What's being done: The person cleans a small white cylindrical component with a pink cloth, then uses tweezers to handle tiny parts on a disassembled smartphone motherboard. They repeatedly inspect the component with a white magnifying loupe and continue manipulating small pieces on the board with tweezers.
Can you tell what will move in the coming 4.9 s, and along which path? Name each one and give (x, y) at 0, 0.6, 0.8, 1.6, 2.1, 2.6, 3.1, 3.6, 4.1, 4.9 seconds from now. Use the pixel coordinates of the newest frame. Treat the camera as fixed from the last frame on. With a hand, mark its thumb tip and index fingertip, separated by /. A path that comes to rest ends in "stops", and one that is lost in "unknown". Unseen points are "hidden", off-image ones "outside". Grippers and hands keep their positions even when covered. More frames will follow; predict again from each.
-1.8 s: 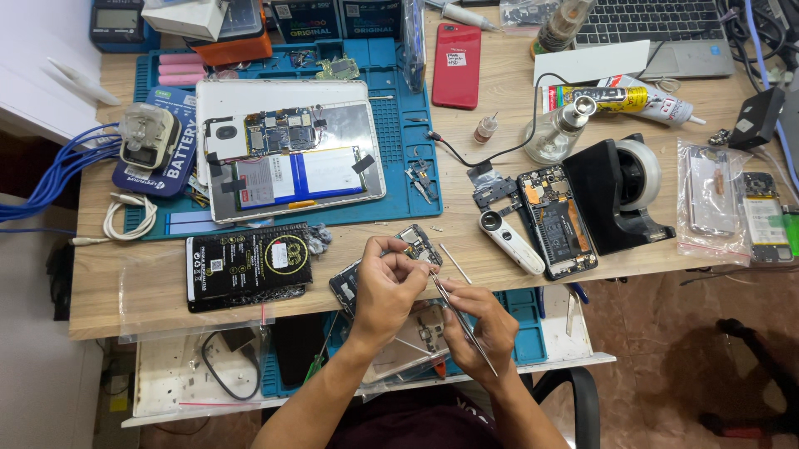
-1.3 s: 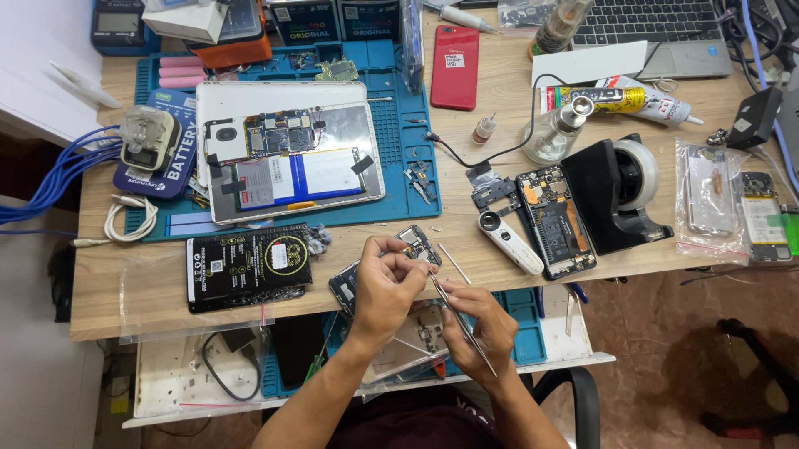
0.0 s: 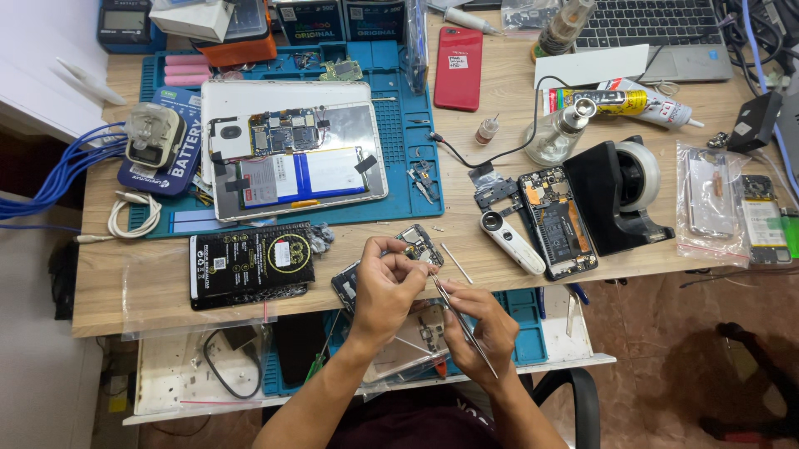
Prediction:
metal tweezers: (464, 324) (466, 326) (466, 325) (462, 219) (467, 223) stops
thin white cotton swab: (456, 263) (456, 263) (456, 263) (456, 263) (456, 263) (456, 263) (456, 261) (470, 273) (477, 267) (449, 276)
tiny phone component: (431, 271) (432, 272) (432, 272) (426, 258) (434, 255) (456, 266) (415, 264) (424, 308) (435, 297) (437, 291)
left hand: (424, 266)/(405, 249) (425, 264)/(404, 249) (425, 264)/(404, 249) (414, 256)/(395, 236) (424, 255)/(403, 231) (446, 267)/(421, 238) (405, 266)/(382, 241) (418, 310)/(400, 294) (428, 299)/(410, 281) (426, 295)/(407, 272)
right hand: (448, 310)/(451, 303) (448, 309)/(452, 304) (448, 308)/(452, 304) (461, 229)/(461, 227) (481, 239)/(463, 216) (471, 267)/(463, 264) (459, 270)/(460, 255) (472, 267)/(466, 239) (486, 277)/(482, 263) (448, 293)/(440, 289)

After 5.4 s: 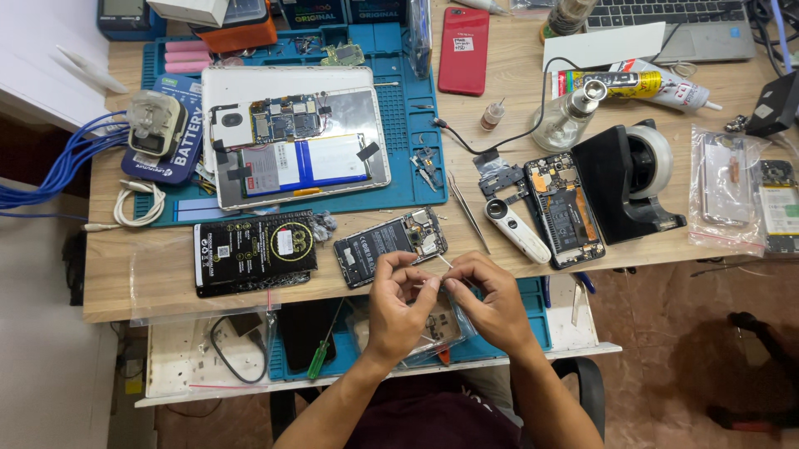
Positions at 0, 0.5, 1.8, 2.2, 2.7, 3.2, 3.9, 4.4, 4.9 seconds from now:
thin white cotton swab: (449, 264) (457, 259) (546, 221) hidden hidden hidden (469, 268) (464, 262) (463, 261)
tiny phone component: (441, 277) (428, 283) (458, 264) (460, 263) (461, 262) (461, 263) (454, 259) stops
left hand: (435, 282)/(415, 257) (420, 287)/(409, 256) (453, 288)/(453, 269) (455, 295)/(454, 270) (456, 295)/(457, 271) (457, 295)/(458, 271) (453, 285)/(451, 264) stops
right hand: (446, 280)/(443, 279) (454, 274)/(457, 277) (548, 228)/(542, 225) (634, 91)/(626, 88) (623, 89)/(618, 94) (639, 86)/(621, 93) (480, 268)/(477, 264) (472, 263)/(467, 264) (472, 263)/(467, 264)

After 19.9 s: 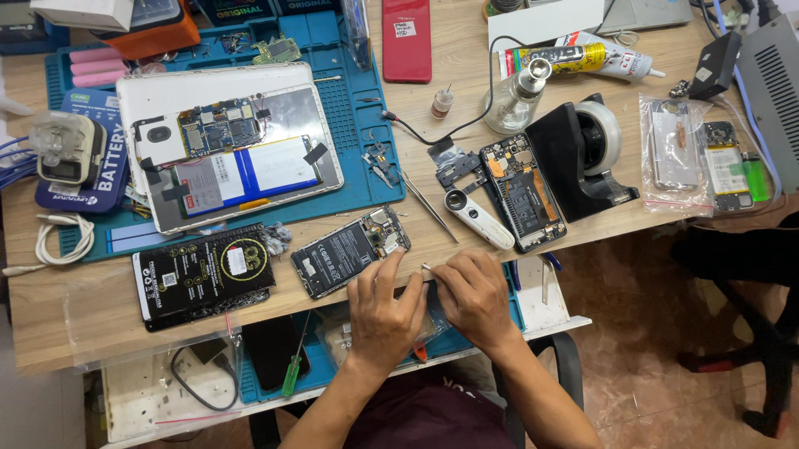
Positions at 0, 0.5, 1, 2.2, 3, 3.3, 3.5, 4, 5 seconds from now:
thin white cotton swab: (428, 268) (427, 269) (447, 246) (424, 237) stops
tiny phone component: (421, 269) (421, 270) (422, 276) (410, 292) (389, 260) (390, 262) (393, 257) (399, 251) hidden
white magnifying loupe: (479, 220) (479, 220) (479, 220) (479, 220) (475, 219) (473, 222) (476, 221) (435, 265) (433, 295)
left hand: (421, 282)/(420, 275) (421, 282)/(420, 275) (404, 284)/(416, 279) (403, 297)/(402, 300) (383, 265)/(357, 232) (383, 262)/(355, 230) (384, 260)/(354, 227) (396, 254)/(367, 226) (400, 260)/(369, 232)
right hand: (440, 270)/(436, 269) (439, 271)/(435, 273) (453, 252)/(452, 250) (416, 279)/(424, 292) (467, 232)/(477, 206) (471, 231)/(478, 206) (477, 232)/(489, 196) (439, 278)/(433, 225) (421, 308)/(433, 264)

